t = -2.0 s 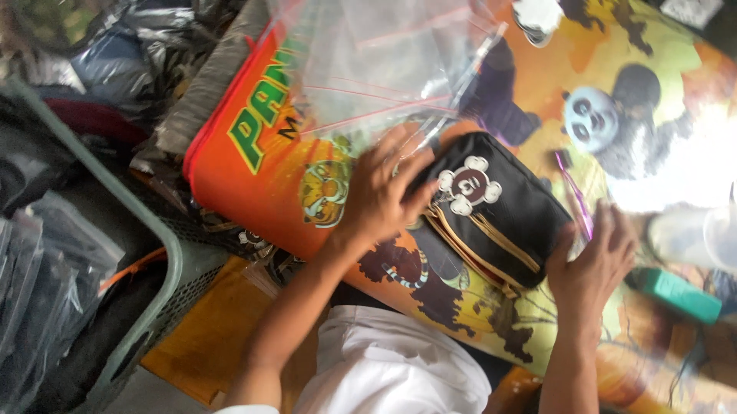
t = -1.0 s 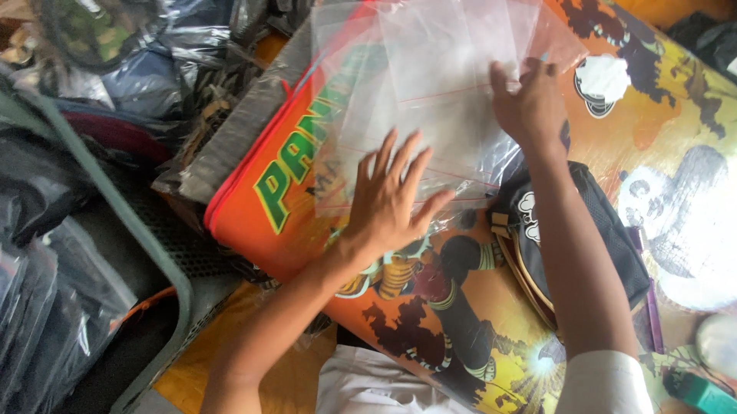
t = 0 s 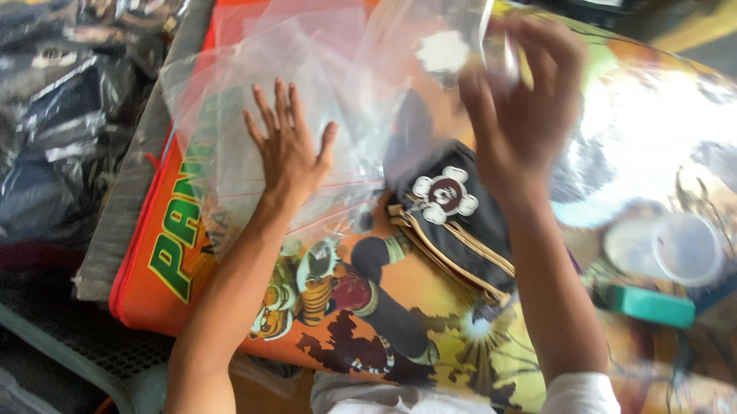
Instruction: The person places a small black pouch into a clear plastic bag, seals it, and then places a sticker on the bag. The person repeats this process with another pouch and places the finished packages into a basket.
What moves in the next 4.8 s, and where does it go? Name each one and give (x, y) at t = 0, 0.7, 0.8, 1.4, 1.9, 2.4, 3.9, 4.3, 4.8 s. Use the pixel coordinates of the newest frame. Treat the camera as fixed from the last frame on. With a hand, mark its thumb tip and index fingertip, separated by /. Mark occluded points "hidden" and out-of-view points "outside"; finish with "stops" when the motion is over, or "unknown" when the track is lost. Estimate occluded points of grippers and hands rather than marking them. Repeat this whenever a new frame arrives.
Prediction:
clear zip plastic bag: (426, 80) (431, 349) (443, 332) (469, 314) (472, 322) (480, 313) (472, 324) (471, 324) (518, 386)
green rectangular block: (648, 305) (648, 305) (648, 305) (655, 307) (499, 328) (439, 305) (607, 317) (661, 375) (661, 375)
left hand: (333, 123)/(291, 84) (450, 350)/(437, 291) (446, 364)/(431, 300) (446, 354)/(453, 286) (462, 384)/(455, 306) (422, 346)/(417, 296) (434, 352)/(407, 293) (417, 397)/(429, 356) (419, 372)/(417, 343)
right hand: (471, 74)/(522, 30) (495, 288)/(526, 264) (505, 270)/(538, 244) (610, 331)/(659, 291) (488, 334)/(540, 314) (429, 323)/(450, 286) (586, 305)/(620, 295) outside/(526, 376) (629, 389)/(645, 382)

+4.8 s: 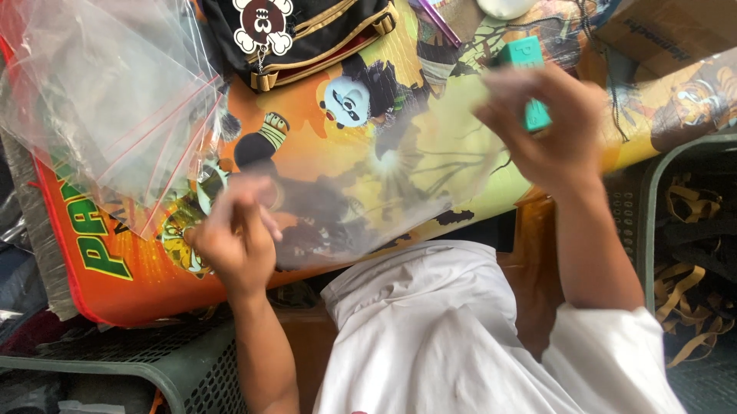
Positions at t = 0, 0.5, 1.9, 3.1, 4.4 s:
clear zip plastic bag: (386, 173) (368, 191) (382, 122) (382, 143) (372, 134)
green rectangular block: (526, 80) (520, 74) (343, 138) (430, 43) (394, 71)
left hand: (243, 198)/(269, 186) (337, 181)/(300, 139) (377, 210)/(315, 137) (376, 202)/(288, 133) (378, 209)/(294, 140)
right hand: (475, 108)/(486, 90) (501, 94)/(523, 48) (347, 168)/(316, 136) (427, 71)/(427, 23) (399, 98)/(391, 67)

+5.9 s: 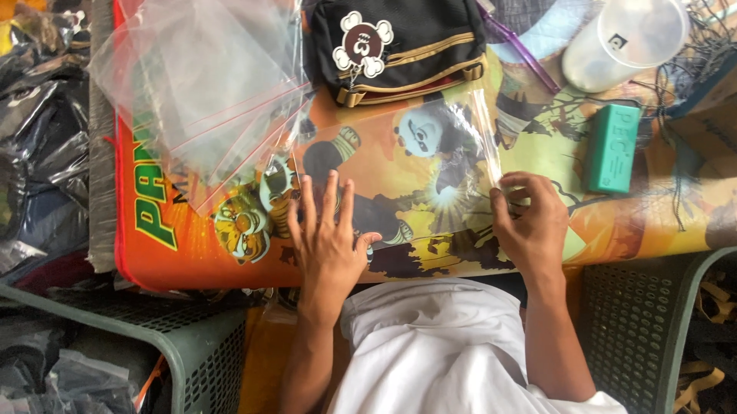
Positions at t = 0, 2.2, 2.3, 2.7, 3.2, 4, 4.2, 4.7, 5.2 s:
black pouch with skull tag: (397, 46) (399, 42) (413, 64) (469, 149) (456, 186) (451, 158) (452, 152) (456, 144) (458, 145)
clear zip plastic bag: (397, 178) (137, 299) (131, 256) (311, 96) (336, 95) (370, 88) (372, 86) (390, 73) (389, 74)
left hand: (383, 233)/(348, 182) (239, 317)/(256, 331) (248, 269)/(255, 275) (342, 95)/(335, 93) (389, 121)/(382, 121) (352, 169)/(351, 161) (361, 170)/(361, 167) (386, 169)/(363, 147) (367, 162)/(372, 160)
right hand: (493, 192)/(500, 180) (364, 51)/outside unknown

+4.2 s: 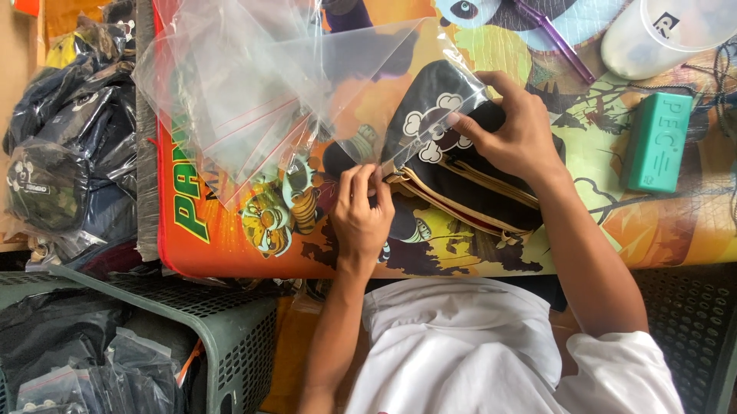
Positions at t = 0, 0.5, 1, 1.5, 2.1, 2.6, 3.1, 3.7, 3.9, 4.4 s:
black pouch with skull tag: (472, 149) (477, 141) (480, 142) (483, 135) (444, 147) (428, 139) (431, 137) (440, 140) (439, 146) (437, 136)
clear zip plastic bag: (386, 86) (404, 71) (404, 72) (409, 81) (372, 76) (385, 83) (408, 83) (434, 83) (426, 81) (425, 89)
left hand: (376, 171)/(375, 168) (401, 169)/(377, 147) (383, 162)/(387, 160) (426, 176)/(406, 167) (391, 139)/(382, 129) (400, 148)/(388, 127) (417, 158)/(403, 138) (421, 139)/(407, 126) (407, 138)/(396, 128) (405, 145)/(393, 124)
right hand: (448, 118)/(471, 86) (459, 104)/(487, 92) (459, 109)/(487, 86) (465, 94)/(499, 74) (463, 170)/(486, 101) (464, 160)/(481, 143) (471, 159)/(497, 123) (492, 167)/(516, 148) (472, 200)/(505, 138) (475, 224)/(509, 142)

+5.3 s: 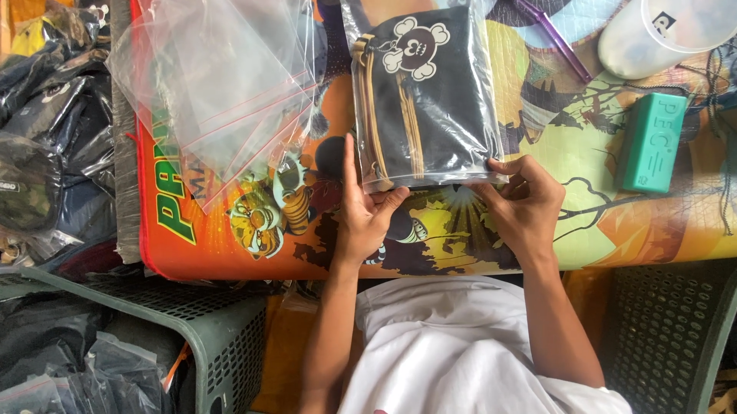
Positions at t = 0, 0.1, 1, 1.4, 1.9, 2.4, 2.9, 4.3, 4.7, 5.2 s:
black pouch with skull tag: (424, 97) (423, 94) (421, 76) (429, 86) (437, 96) (438, 102) (444, 106) (440, 111) stops
clear zip plastic bag: (421, 90) (421, 90) (423, 92) (434, 103) (442, 111) (447, 115) (453, 120) (448, 123) stops
left hand: (403, 188)/(351, 135) (402, 185)/(359, 135) (394, 197)/(374, 174) (388, 191)/(392, 197) (403, 191)/(408, 199) (423, 200)/(428, 207) (428, 202)/(432, 208) stops
right hand: (468, 180)/(493, 171) (468, 179)/(491, 171) (483, 147)/(487, 131) (463, 200)/(485, 174) (413, 215)/(409, 204) (438, 197)/(433, 206) (440, 200)/(438, 211) (445, 198)/(447, 209) stops

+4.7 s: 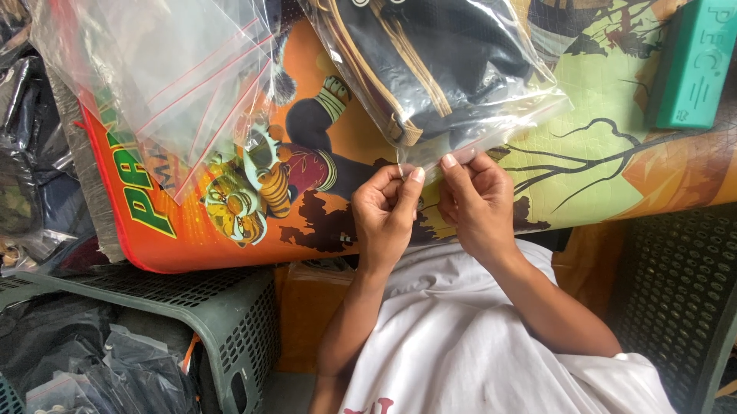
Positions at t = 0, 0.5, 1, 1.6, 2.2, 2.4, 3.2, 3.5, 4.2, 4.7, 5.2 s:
left hand: (418, 173)/(423, 177) (423, 170)/(427, 175) (425, 167)/(427, 171) (429, 165)/(431, 171) (429, 167)/(433, 172) (427, 163)/(429, 173) (476, 91)/(430, 16) (510, 57)/outside (510, 57)/outside (442, 167)/(446, 156) (446, 164)/(453, 158)
right hand: (444, 160)/(445, 172) (440, 163)/(445, 175) (445, 158)/(446, 167) (441, 158)/(444, 167) (447, 156)/(448, 162) (447, 157)/(448, 165) (456, 157)/(452, 160) (462, 147)/(454, 143) (459, 148)/(456, 148) (461, 151)/(453, 150) (460, 155)/(454, 161)

